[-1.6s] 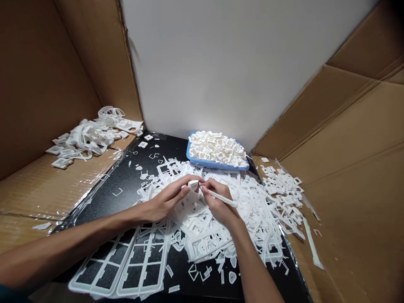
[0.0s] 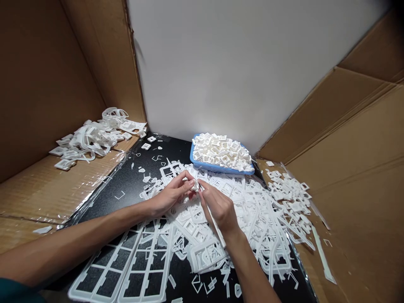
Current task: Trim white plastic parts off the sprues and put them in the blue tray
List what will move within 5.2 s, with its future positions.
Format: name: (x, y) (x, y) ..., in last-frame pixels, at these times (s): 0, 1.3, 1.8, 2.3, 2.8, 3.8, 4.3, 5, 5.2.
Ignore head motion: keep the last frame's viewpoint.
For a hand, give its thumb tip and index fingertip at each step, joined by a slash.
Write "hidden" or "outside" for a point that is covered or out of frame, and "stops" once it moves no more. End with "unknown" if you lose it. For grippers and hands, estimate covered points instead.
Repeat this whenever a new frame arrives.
white craft knife: (212, 217) (240, 202) (227, 210) (217, 218) (218, 216) (232, 206) (236, 205) (235, 203) (234, 208)
left hand: (196, 181)/(193, 186) (198, 184)/(200, 184) (197, 183)/(202, 183) (199, 186)/(198, 185) (199, 184)/(197, 186) (197, 180)/(197, 183) (198, 188)/(204, 178) (199, 189)/(201, 176) (199, 192)/(202, 179)
right hand: (202, 196)/(192, 192) (222, 183)/(221, 184) (205, 195)/(203, 199) (202, 198)/(197, 201) (213, 188)/(204, 188) (211, 190)/(211, 193) (211, 191)/(211, 195) (210, 191)/(210, 194) (208, 195)/(207, 198)

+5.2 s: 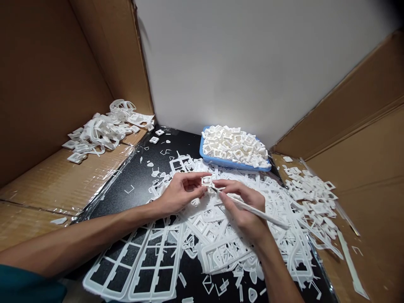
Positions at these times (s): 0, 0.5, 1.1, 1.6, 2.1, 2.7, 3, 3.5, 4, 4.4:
white craft knife: (251, 210) (246, 212) (247, 208) (244, 207) (247, 203) (248, 209) (237, 212) (236, 212) (227, 216) (222, 216)
left hand: (211, 189)/(213, 175) (211, 191)/(215, 173) (212, 186)/(217, 184) (212, 188)/(217, 178) (211, 186)/(215, 174) (205, 177)/(208, 172) (206, 177)/(211, 179) (212, 184)/(216, 182) (213, 186)/(212, 183) (212, 182)/(210, 183)
right hand: (220, 193)/(220, 197) (218, 195)/(216, 198) (217, 191)/(216, 195) (217, 189)/(216, 194) (217, 187)/(218, 192) (220, 187)/(219, 190) (215, 191)/(210, 192) (216, 191)/(212, 191) (214, 192)/(205, 191) (214, 191)/(205, 189)

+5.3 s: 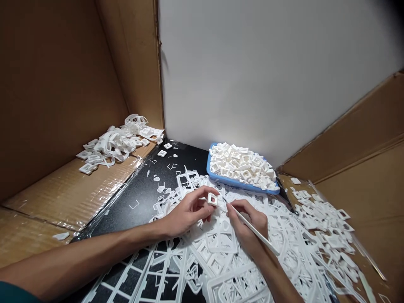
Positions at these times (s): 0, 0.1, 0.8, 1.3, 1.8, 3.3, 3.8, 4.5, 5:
white craft knife: (251, 227) (254, 226) (251, 239) (249, 243) (248, 225) (242, 209) (248, 209) (275, 240) (252, 260)
left hand: (218, 207)/(219, 196) (219, 208)/(220, 195) (219, 208)/(218, 198) (222, 211)/(215, 202) (218, 206)/(210, 204) unknown
right hand: (229, 204)/(229, 207) (230, 205)/(230, 208) (227, 214)/(226, 218) (228, 213)/(222, 215) (226, 210)/(225, 214) (225, 201)/(227, 207) (226, 198)/(229, 208) (243, 223)/(244, 235) (234, 228)/(226, 223)

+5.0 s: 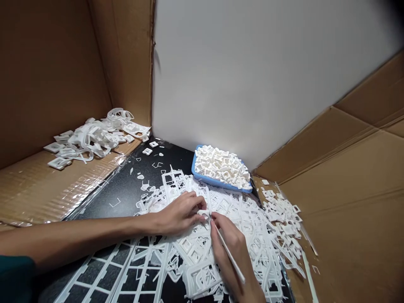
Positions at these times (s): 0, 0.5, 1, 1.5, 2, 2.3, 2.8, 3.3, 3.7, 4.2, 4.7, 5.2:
white craft knife: (227, 250) (234, 233) (232, 231) (252, 237) (242, 247) (250, 235) (234, 238) (229, 254) (218, 259) (220, 264) (225, 265) (218, 265)
small square white plastic part: (205, 213) (205, 213) (199, 195) (206, 198) (209, 215) (209, 214) (209, 210) (207, 209) (208, 212) (209, 220) (206, 212) (209, 216)
left hand: (210, 221)/(203, 214) (209, 224)/(213, 210) (205, 198)/(208, 205) (207, 194)/(212, 201) (209, 210)/(209, 216) (206, 215)/(208, 213) (206, 217)/(213, 206) (209, 216)/(212, 208) (211, 221)/(210, 212) (211, 230)/(205, 221) (208, 210)/(214, 210) (213, 220)/(218, 214)
right hand: (214, 224)/(207, 219) (215, 215)/(215, 226) (214, 215)/(214, 227) (226, 217)/(226, 226) (219, 218)/(215, 224) (225, 215)/(226, 227) (221, 214)/(216, 208) (213, 219)/(209, 212) (211, 224)/(205, 216) (215, 225)/(210, 224) (213, 227)/(207, 222) (212, 229)/(206, 225)

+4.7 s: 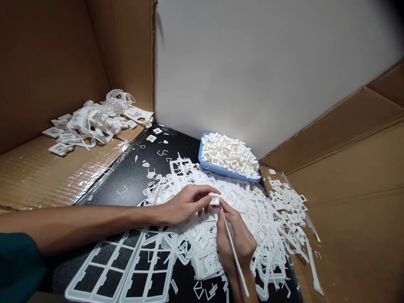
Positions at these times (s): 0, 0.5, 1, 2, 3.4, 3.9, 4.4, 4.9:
white craft knife: (234, 252) (226, 250) (235, 255) (240, 250) (245, 240) (235, 245) (256, 241) (247, 236)
small square white plastic part: (215, 200) (217, 205) (219, 210) (216, 197) (216, 199) (220, 199) (214, 196) (214, 207)
left hand: (217, 199)/(222, 199) (222, 209)/(226, 203) (219, 209)/(216, 217) (219, 202)/(222, 195) (216, 200)/(224, 195) (218, 200)/(226, 195) (216, 189)/(220, 190) (217, 202)/(220, 205)
right hand: (221, 215)/(216, 211) (220, 217)/(214, 213) (226, 216)/(222, 213) (223, 217)/(219, 216) (220, 214)/(219, 220) (225, 214)/(220, 207) (235, 207)/(234, 211) (221, 216)/(219, 220)

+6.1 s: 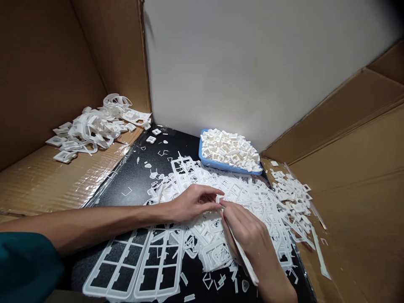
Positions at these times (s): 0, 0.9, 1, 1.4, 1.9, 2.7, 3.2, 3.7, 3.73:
white craft knife: (241, 249) (249, 227) (249, 227) (247, 228) (243, 231) (247, 217) (247, 215) stops
left hand: (223, 206)/(227, 196) (217, 202)/(227, 194) (218, 203)/(227, 194) (219, 203)/(227, 193) (219, 201)/(225, 191) (219, 189)/(217, 190) (220, 192)/(221, 189) (221, 193)/(219, 192) (221, 193)/(218, 192)
right hand: (226, 216)/(220, 221) (225, 207)/(221, 207) (224, 207)/(220, 204) (224, 206)/(219, 204) (224, 207)/(218, 200) (226, 195)/(223, 202) (225, 197)/(224, 205) stops

